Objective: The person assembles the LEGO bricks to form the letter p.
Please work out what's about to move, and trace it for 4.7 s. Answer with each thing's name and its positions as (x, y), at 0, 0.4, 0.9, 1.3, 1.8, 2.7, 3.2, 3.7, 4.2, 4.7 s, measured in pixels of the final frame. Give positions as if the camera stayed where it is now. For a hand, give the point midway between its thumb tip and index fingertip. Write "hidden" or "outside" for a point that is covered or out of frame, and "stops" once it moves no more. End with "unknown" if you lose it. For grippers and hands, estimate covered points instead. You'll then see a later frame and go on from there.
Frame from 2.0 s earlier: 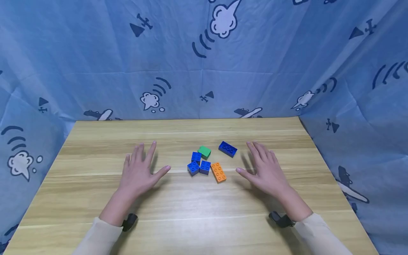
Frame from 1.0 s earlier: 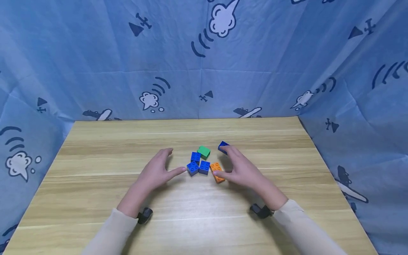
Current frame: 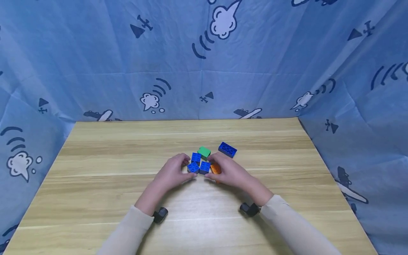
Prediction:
blue square LEGO brick: (193, 168) (194, 168) (193, 168) (194, 169) (195, 171) (197, 176) stops
left hand: (201, 167) (201, 170) (201, 170) (202, 171) (203, 173) (204, 178) stops
right hand: (213, 168) (212, 169) (211, 168) (211, 168) (211, 168) (213, 165) (210, 168) (207, 172) (206, 174) (204, 175)

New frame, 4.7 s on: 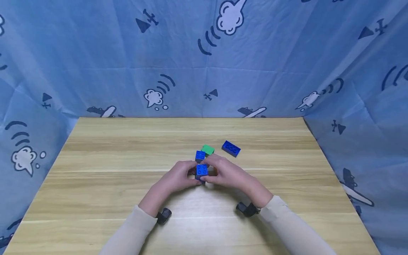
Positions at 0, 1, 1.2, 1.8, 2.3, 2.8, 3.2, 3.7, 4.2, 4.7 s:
right hand: (207, 174) (207, 174) (207, 174) (208, 174) (207, 175) (207, 174) (207, 175) (208, 174) (209, 172) (221, 164)

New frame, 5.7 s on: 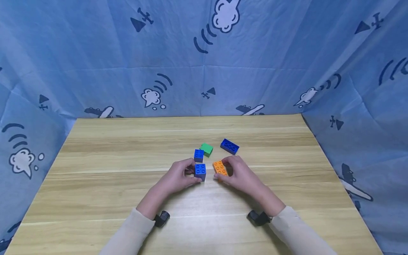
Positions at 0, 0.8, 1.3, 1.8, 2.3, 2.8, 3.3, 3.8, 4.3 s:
orange rectangular LEGO brick: (221, 169) (220, 168) (220, 168) (220, 168) (221, 167) (221, 168) (219, 165) (216, 162) (209, 166)
right hand: (225, 168) (227, 168) (225, 167) (224, 166) (224, 166) (223, 167) (221, 165) (218, 163) (211, 166)

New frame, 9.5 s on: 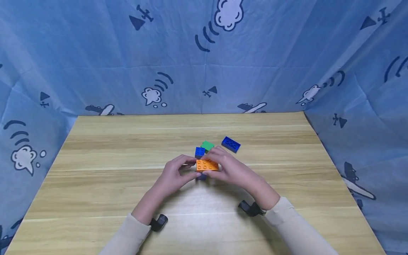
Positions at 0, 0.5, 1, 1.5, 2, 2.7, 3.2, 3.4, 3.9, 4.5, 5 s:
green square LEGO brick: (207, 146) (207, 146) (207, 146) (207, 146) (207, 146) (207, 146) (207, 146) (207, 146) (208, 146) (211, 147) (215, 149)
right hand: (209, 168) (210, 168) (210, 168) (210, 168) (220, 152) (216, 147) (214, 148) (214, 148) (214, 149) (217, 150) (221, 151)

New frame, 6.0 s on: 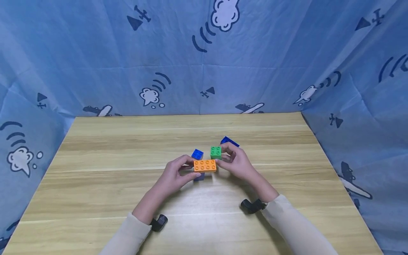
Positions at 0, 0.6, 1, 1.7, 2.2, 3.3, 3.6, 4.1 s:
green square LEGO brick: (216, 153) (217, 150) (215, 149) (207, 158) (203, 162) (202, 164) stops
right hand: (223, 156) (223, 154) (222, 153) (212, 162) (209, 165) (209, 168) stops

